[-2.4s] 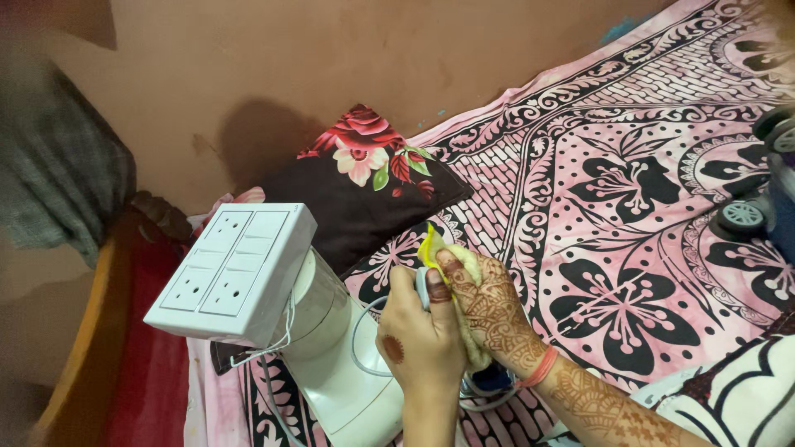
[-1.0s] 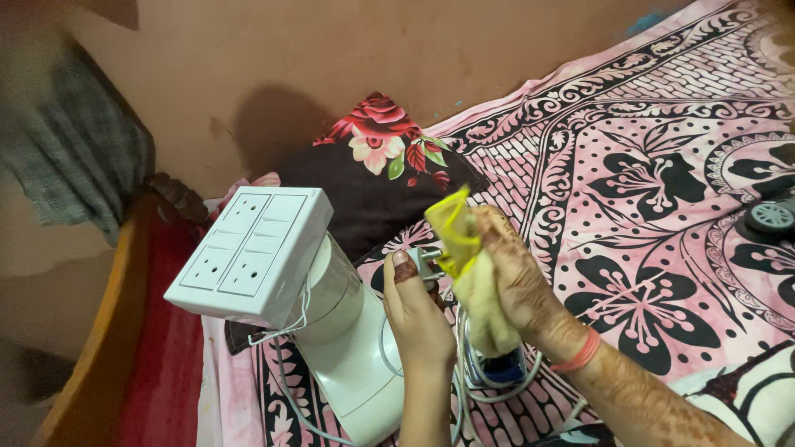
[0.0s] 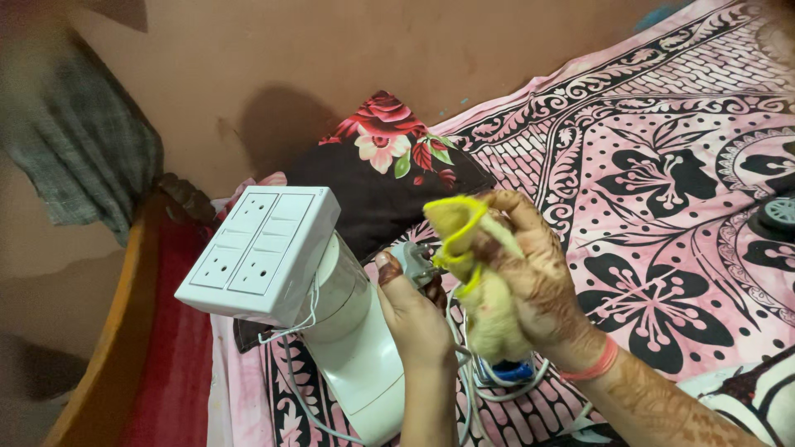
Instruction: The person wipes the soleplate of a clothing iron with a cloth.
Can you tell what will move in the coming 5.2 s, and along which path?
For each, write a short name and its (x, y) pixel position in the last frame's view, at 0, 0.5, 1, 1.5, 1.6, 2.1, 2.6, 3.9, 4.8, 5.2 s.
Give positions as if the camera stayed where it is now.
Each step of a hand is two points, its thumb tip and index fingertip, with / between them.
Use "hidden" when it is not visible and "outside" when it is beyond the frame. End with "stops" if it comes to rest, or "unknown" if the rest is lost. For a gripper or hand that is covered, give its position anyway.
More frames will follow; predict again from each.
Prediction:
yellow cloth: (478, 279) (489, 261) (454, 285) (448, 269) (449, 269) (496, 251) (504, 267) (476, 287) (519, 322) (635, 215)
grey plug with cord: (412, 263) (422, 269) hidden hidden hidden (430, 276) (452, 297) (439, 267) (398, 264) (424, 306)
left hand: (380, 261)/(413, 253) (391, 263)/(426, 273) (397, 268)/(430, 266) (394, 263)/(430, 263) (399, 266)/(430, 265) (412, 256)/(451, 275) (430, 269)/(464, 296) (432, 255)/(447, 277) (391, 256)/(395, 266) (438, 300)/(420, 321)
right hand: (500, 249)/(480, 213) (497, 246)/(466, 229) (472, 278)/(442, 264) (464, 289)/(448, 271) (469, 288)/(451, 270) (493, 218)/(481, 213) (480, 275)/(471, 265) (458, 277)/(462, 274) (459, 281)/(445, 279) (607, 149)/(597, 147)

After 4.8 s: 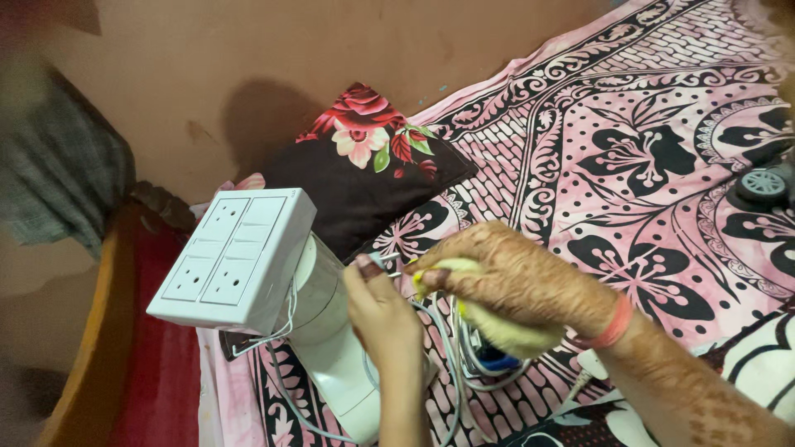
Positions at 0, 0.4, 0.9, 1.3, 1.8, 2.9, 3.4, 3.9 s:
yellow cloth: (494, 317) (608, 200) (576, 251) (556, 345) (569, 426) (520, 346) (492, 335) (506, 362)
grey plug with cord: (375, 262) (408, 301) (366, 248) (375, 254) stops
iron's off-white plug with cord: (591, 364) (591, 364) (591, 364) hidden hidden (431, 286) (452, 283) hidden
left hand: (363, 255)/(370, 264) (420, 295)/(405, 316) (411, 298)/(413, 288) (456, 375)/(449, 372) (410, 318)/(413, 318) (410, 274)/(428, 286) (453, 294)/(467, 286) (431, 288)/(465, 304)
right hand: (431, 278)/(419, 277) (577, 131)/(567, 130) (530, 209)/(540, 216) (525, 322)/(537, 299) (538, 437)/(484, 378) (500, 324)/(486, 292) (479, 273)/(458, 276) (474, 311)/(472, 288)

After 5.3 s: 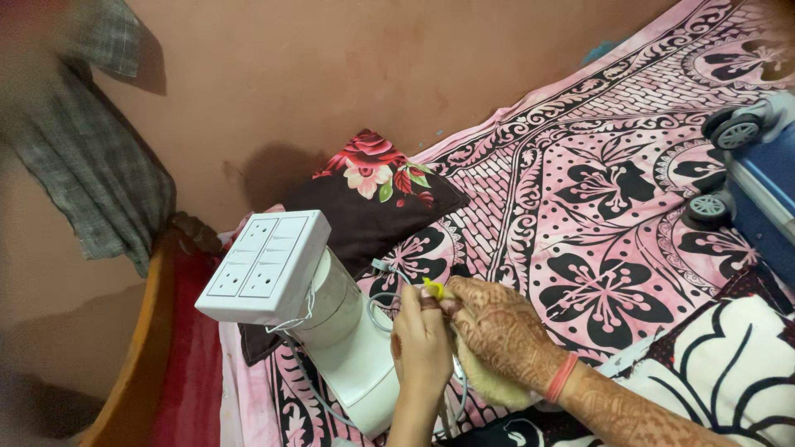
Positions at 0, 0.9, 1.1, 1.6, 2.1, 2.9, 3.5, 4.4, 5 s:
yellow cloth: (482, 366) (464, 353) (474, 346) (456, 336) (473, 328) (481, 360) (478, 367) (475, 350) (476, 368)
left hand: (424, 294)/(427, 304) (415, 286)/(419, 277) (443, 284)/(441, 280) (405, 281)/(426, 275) (430, 283)/(424, 274) (440, 288)/(425, 276) (428, 284)/(426, 276) (426, 282)/(432, 270) (447, 304)/(452, 295)
right hand: (455, 306)/(455, 304) (447, 295)/(433, 293) (463, 283)/(459, 302) (452, 303)/(442, 261) (463, 282)/(457, 262) (463, 298)/(451, 270) (458, 310)/(446, 287) (460, 305)/(453, 293) (450, 294)/(435, 275)

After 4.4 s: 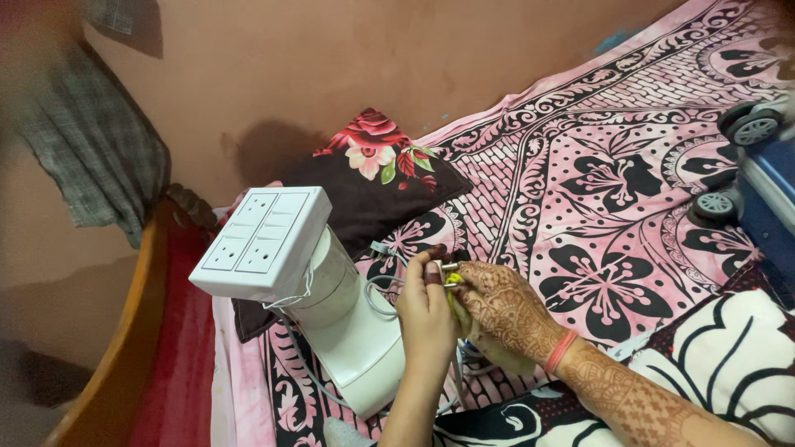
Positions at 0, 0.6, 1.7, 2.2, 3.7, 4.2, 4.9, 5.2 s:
yellow cloth: (478, 335) (480, 353) (477, 361) (485, 333) (462, 348) (476, 369) (475, 372) (488, 364)
iron's off-white plug with cord: (439, 271) (443, 279) (436, 281) (437, 273) (326, 261) (258, 261) (248, 325) (374, 243)
left hand: (433, 263)/(439, 252) (452, 287)/(457, 279) (435, 277)/(428, 262) (442, 266)/(429, 259) (404, 246)/(436, 255) (305, 232)/(342, 249) (296, 237)/(334, 255) (418, 236)/(427, 243)
right hand: (465, 290)/(458, 277) (458, 277)/(442, 257) (461, 279)/(462, 284) (487, 255)/(470, 264) (448, 309)/(439, 293) (445, 352)/(435, 340) (443, 346)/(428, 319) (451, 312)/(449, 304)

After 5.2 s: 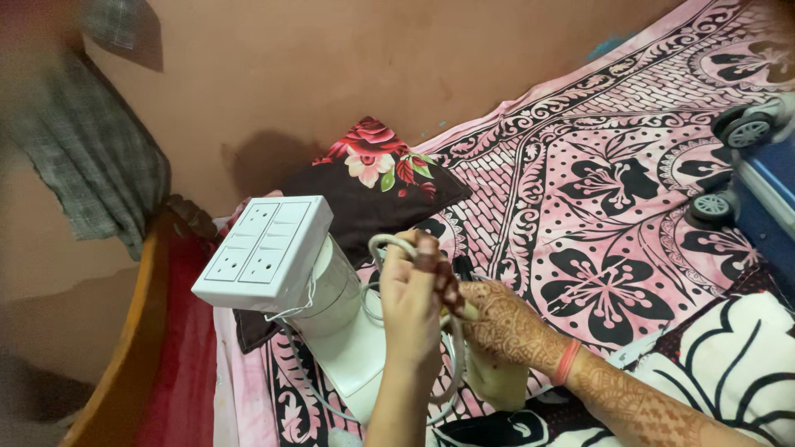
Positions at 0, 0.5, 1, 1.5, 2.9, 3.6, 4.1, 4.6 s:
yellow cloth: (494, 370) (499, 344) (491, 359) (494, 349) (528, 281) (511, 277) (453, 273) (485, 285)
iron's off-white plug with cord: (380, 251) (424, 271) (437, 276) (402, 259) (381, 322) (451, 305) (432, 312) (432, 312)
left hand: (424, 244)/(433, 250) (458, 290)/(448, 303) (458, 298)/(458, 297) (456, 263)/(461, 244) (444, 278)/(424, 271) (482, 370)/(448, 315) (484, 342)/(451, 299) (473, 341)/(455, 301)
right hand: (456, 318)/(454, 310) (472, 305)/(462, 286) (455, 305)/(450, 285) (465, 304)/(460, 289) (522, 245)/(536, 214) (523, 242)/(519, 238) (455, 289)/(439, 269) (483, 292)/(481, 283)

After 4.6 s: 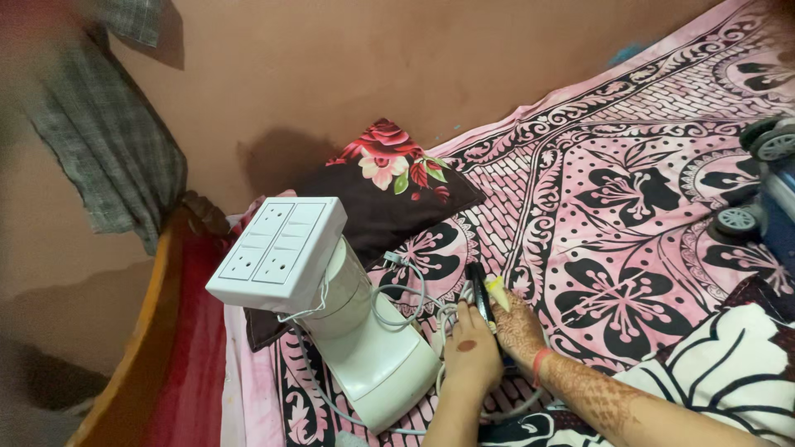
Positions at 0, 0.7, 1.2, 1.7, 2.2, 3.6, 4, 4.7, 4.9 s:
yellow cloth: (498, 293) (468, 257) (490, 296) (512, 285) (496, 294) (501, 287) (502, 274) (507, 286) (487, 262)
left hand: (485, 350)/(467, 308) (500, 351)/(468, 309) (496, 353)/(478, 312) (489, 346)/(465, 314) (497, 354)/(470, 309) (500, 349)/(481, 315) (490, 347)/(464, 312) (496, 349)/(480, 320) (490, 348)/(477, 328)
right hand: (497, 301)/(494, 291) (460, 276)/(449, 264) (464, 348)/(468, 304) (467, 278)/(462, 248) (475, 316)/(493, 295) (461, 303)/(471, 280) (463, 273)/(456, 260) (451, 329)/(458, 288) (448, 294)/(445, 263)

